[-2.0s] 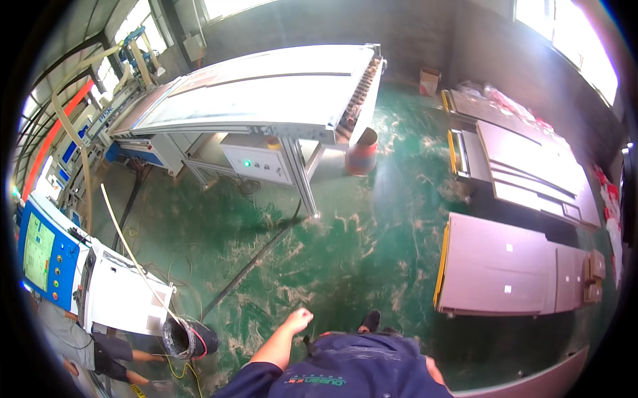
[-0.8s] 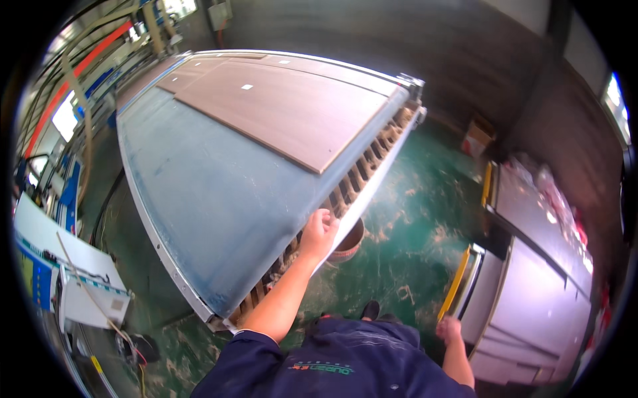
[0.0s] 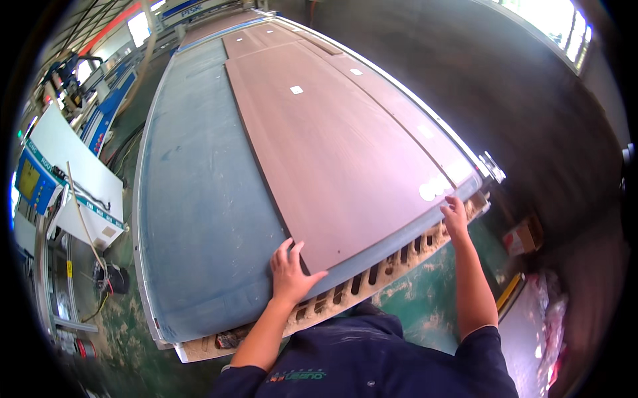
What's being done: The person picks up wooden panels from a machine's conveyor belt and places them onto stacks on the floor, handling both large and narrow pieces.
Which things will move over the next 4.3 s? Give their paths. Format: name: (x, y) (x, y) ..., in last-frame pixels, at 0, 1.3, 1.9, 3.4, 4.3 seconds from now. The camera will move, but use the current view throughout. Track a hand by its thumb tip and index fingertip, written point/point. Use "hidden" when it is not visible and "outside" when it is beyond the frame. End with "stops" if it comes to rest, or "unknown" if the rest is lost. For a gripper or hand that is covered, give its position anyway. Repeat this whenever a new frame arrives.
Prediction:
large brown wooden panel with round stickers: (324, 137) (310, 149) (326, 164) (386, 243) (376, 274)
left hand: (322, 272)/(301, 244) (307, 288)/(285, 274) (303, 334)/(297, 329) (333, 354)/(337, 357) (297, 306)/(311, 301)
right hand: (442, 207)/(445, 199) (431, 182)/(432, 173) (457, 227)/(456, 217) (470, 389)/(462, 381) outside

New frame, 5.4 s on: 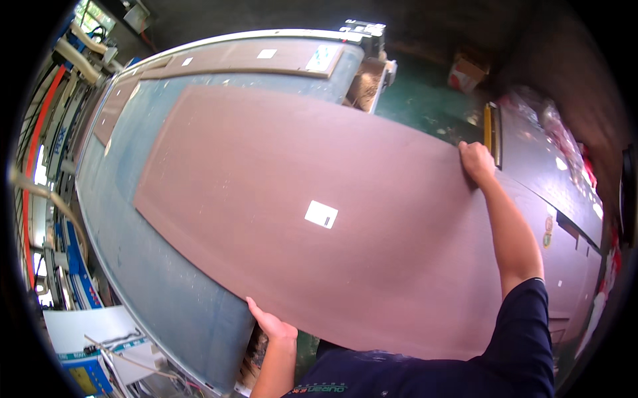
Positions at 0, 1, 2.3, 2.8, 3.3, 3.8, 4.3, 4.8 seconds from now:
large brown wooden panel with round stickers: (324, 214) (514, 367) outside outside outside (475, 387) (490, 373) (513, 342)
left hand: (247, 299)/(265, 280) (267, 358)/(301, 319) outside outside (463, 385)/(452, 384) (494, 334)/(478, 337) (516, 312)/(502, 317) (538, 281)/(525, 285)

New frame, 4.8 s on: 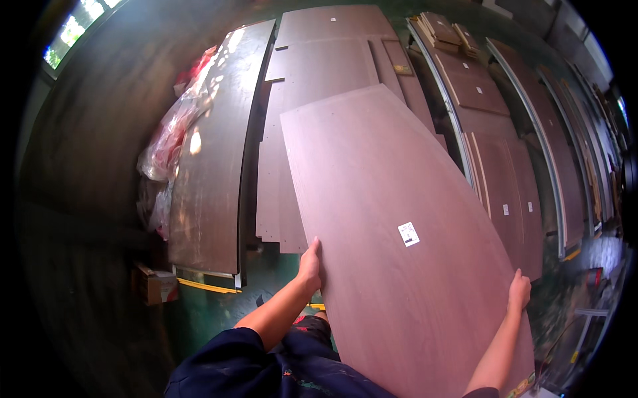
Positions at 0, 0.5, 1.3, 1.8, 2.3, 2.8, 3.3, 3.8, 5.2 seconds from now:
large brown wooden panel with round stickers: (404, 234) (387, 228) (377, 219) (375, 215) (371, 216) (377, 217) (371, 219) (362, 207) (327, 118)
left hand: (319, 238)/(330, 244) (304, 230)/(315, 236) (310, 301)/(322, 310) (312, 305)/(322, 316) (312, 301)/(323, 312) (320, 310)/(322, 323) (311, 316)/(317, 324) (285, 277)/(291, 293) (281, 255)/(267, 246)
right hand: (521, 269)/(519, 280) (504, 266)/(503, 279) (478, 260)/(478, 273) (478, 268)/(473, 278) (481, 306)/(479, 315) (491, 315)/(491, 328) (483, 311)/(480, 320) (479, 293)/(476, 306) (371, 328)/(380, 326)

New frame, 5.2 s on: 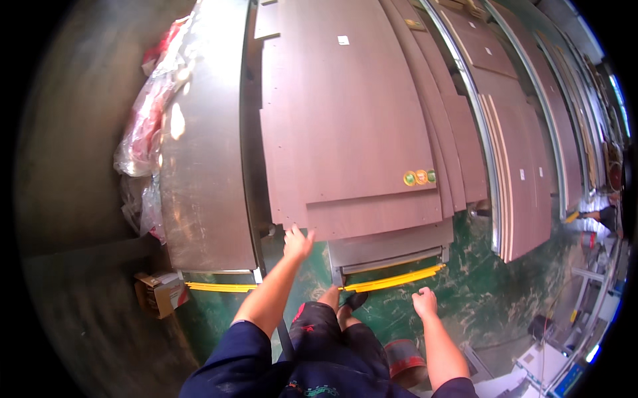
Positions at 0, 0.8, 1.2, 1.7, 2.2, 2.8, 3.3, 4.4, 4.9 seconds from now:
large brown wooden panel with round stickers: (351, 75) (365, 137) (357, 143) (377, 132) stops
left hand: (314, 233)/(293, 225) (301, 180)/(285, 183) (309, 192)/(291, 194) (304, 232)/(290, 226) (293, 267)/(288, 261) (374, 276)/(374, 272) (393, 283)/(390, 278) (436, 317)/(435, 312) (430, 387)/(428, 381)
right hand: (415, 294)/(421, 291) (428, 181)/(438, 173) (432, 184)/(443, 180) (424, 219)/(437, 215) (379, 314)/(389, 302) (377, 355)/(374, 353) (399, 360)/(394, 358) outside outside

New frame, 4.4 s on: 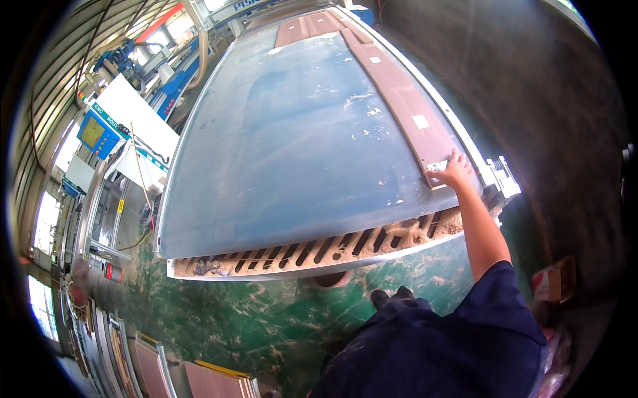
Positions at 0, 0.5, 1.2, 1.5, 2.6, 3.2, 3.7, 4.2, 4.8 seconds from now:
narrow wooden panel with green sticker: (420, 125) (419, 150) (362, 256) (308, 258) (249, 363) (252, 364) (256, 368) (256, 367) (259, 357)
narrow wooden panel with white label: (376, 62) (376, 62) (376, 62) (376, 62) (382, 75) (401, 84) (397, 122) (399, 133) (401, 131)
left hand: (322, 381)/(323, 381) (312, 322)/(314, 321) (373, 277)/(372, 262) (330, 281)/(323, 265) (267, 381)/(260, 375) (278, 367)/(271, 362) (276, 364)/(270, 357) (274, 365)/(270, 358) (272, 357)/(269, 349)
right hand: (427, 175)/(456, 148) (422, 214)/(450, 180) (424, 327)/(436, 281) (408, 302)/(408, 259) (389, 104)/(409, 87) (413, 104)/(425, 98) (424, 147)/(439, 127) (444, 170)/(458, 151) (461, 173)/(455, 178)

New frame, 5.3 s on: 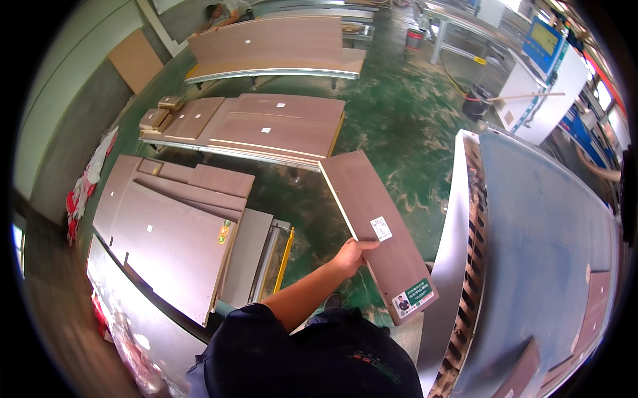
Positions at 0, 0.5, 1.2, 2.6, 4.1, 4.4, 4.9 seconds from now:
narrow wooden panel with green sticker: (377, 231) (378, 232) (351, 252) (324, 193) (337, 102) (345, 83) (344, 70)
narrow wooden panel with white label: (514, 381) (514, 300) (369, 223) (316, 166) (341, 61) (350, 46) (342, 42)
left hand: (377, 243)/(381, 236) (376, 243)/(380, 233) (346, 244)/(363, 245) (303, 205)/(329, 196) (338, 96)/(342, 100) (344, 77)/(349, 82) (345, 63)/(349, 66)
right hand: outside (485, 390)/(489, 377) (438, 307)/(439, 279) (411, 219)/(396, 205) (390, 108)/(391, 109) (391, 85)/(389, 85) (381, 66)/(380, 68)

